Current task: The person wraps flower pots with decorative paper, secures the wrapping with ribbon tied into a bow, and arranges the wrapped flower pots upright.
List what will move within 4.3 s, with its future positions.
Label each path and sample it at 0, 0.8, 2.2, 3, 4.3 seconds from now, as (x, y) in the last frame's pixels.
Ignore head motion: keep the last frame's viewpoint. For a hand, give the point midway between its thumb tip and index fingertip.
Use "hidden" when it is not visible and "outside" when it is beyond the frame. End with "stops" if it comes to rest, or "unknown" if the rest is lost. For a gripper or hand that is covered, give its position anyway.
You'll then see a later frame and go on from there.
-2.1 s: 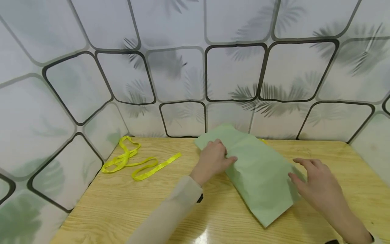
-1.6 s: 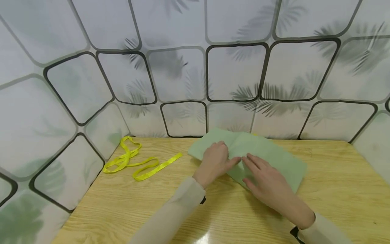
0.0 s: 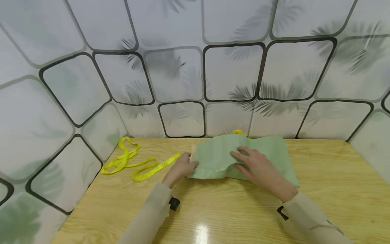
green wrapping paper: (243, 157) (236, 161) stops
peach wrapping paper: (194, 149) hidden hidden hidden (206, 153)
left hand: (194, 158) (183, 163) (186, 160) (214, 168) (216, 164)
right hand: (231, 159) (221, 168) (219, 169) (222, 165) (225, 166)

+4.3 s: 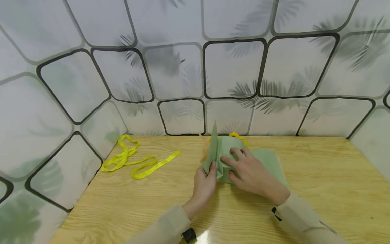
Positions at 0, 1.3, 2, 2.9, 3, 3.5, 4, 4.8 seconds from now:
peach wrapping paper: (206, 150) (226, 149) (236, 145) (237, 147) (237, 147) (242, 145) (243, 146) (246, 147)
left hand: (217, 162) (228, 153) (232, 162) (213, 136) (214, 135) (220, 142) (227, 152) (232, 162)
right hand: (225, 164) (233, 162) (238, 168) (245, 166) (245, 166) (246, 168) (240, 164) (244, 153)

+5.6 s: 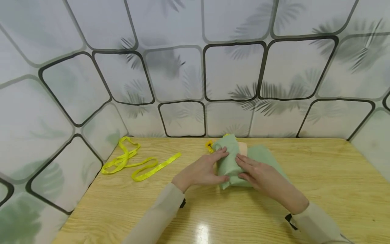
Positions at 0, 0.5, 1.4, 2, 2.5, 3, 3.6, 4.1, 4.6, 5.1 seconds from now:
green wrapping paper: (234, 163) (234, 163) (245, 167) (253, 168) (254, 168) (252, 166) (253, 166) (254, 165) (254, 163) (250, 161)
peach wrapping paper: (243, 148) (242, 150) (245, 155) (243, 154) (243, 155) (243, 156) (244, 157) (243, 157) (243, 155) (243, 158)
left hand: (230, 165) (229, 165) (233, 166) (238, 169) (239, 169) (240, 169) (241, 170) (243, 171) (242, 172) (241, 168)
right hand: (238, 167) (236, 168) (264, 154) (279, 165) (275, 163) (268, 162) (269, 150) (271, 157) (265, 159) (255, 148)

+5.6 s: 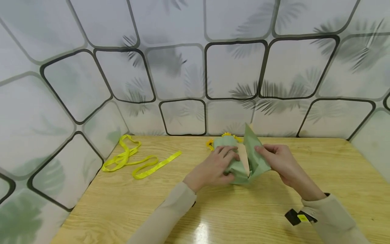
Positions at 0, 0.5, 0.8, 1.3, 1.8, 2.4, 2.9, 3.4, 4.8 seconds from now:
green wrapping paper: (251, 160) (248, 160) (246, 160) (238, 163) (233, 161) stops
peach wrapping paper: (243, 157) (241, 156) (243, 156) (236, 139) (227, 143) (222, 149) (220, 149) (220, 151) (220, 144)
left hand: (236, 166) (235, 162) (236, 166) (233, 163) (227, 147) (226, 150) (226, 149) (225, 148) (228, 166)
right hand: (254, 146) (253, 145) (251, 147) (242, 151) (231, 158) (231, 158) (235, 162) (232, 165) (236, 162)

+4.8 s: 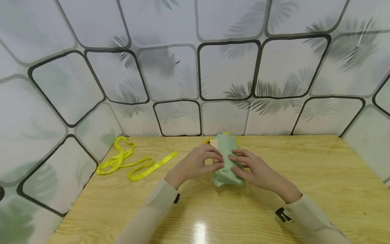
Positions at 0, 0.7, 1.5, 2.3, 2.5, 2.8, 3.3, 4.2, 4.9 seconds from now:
peach wrapping paper: (215, 144) (213, 145) (214, 145) (213, 147) (213, 147) (214, 151) (213, 153) (216, 159) (215, 159)
left hand: (223, 166) (222, 174) (222, 176) (220, 172) (221, 174) (220, 178) (218, 179) (154, 166) (178, 135)
right hand: (230, 162) (230, 168) (230, 171) (228, 168) (229, 170) (228, 175) (223, 172) stops

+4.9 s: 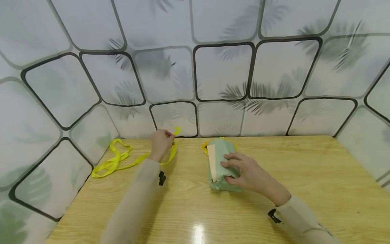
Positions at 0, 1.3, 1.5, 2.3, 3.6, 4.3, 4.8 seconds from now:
peach wrapping paper: (212, 159) (213, 162) (213, 165) (211, 153) (208, 152) stops
yellow ribbon: (131, 163) (144, 155) (146, 156) (146, 156) (160, 147) (168, 147) (174, 146)
left hand: (175, 137) (220, 134) (215, 151) (222, 178) (220, 175) stops
right hand: (223, 171) (223, 172) (223, 171) (229, 166) (272, 147) unknown

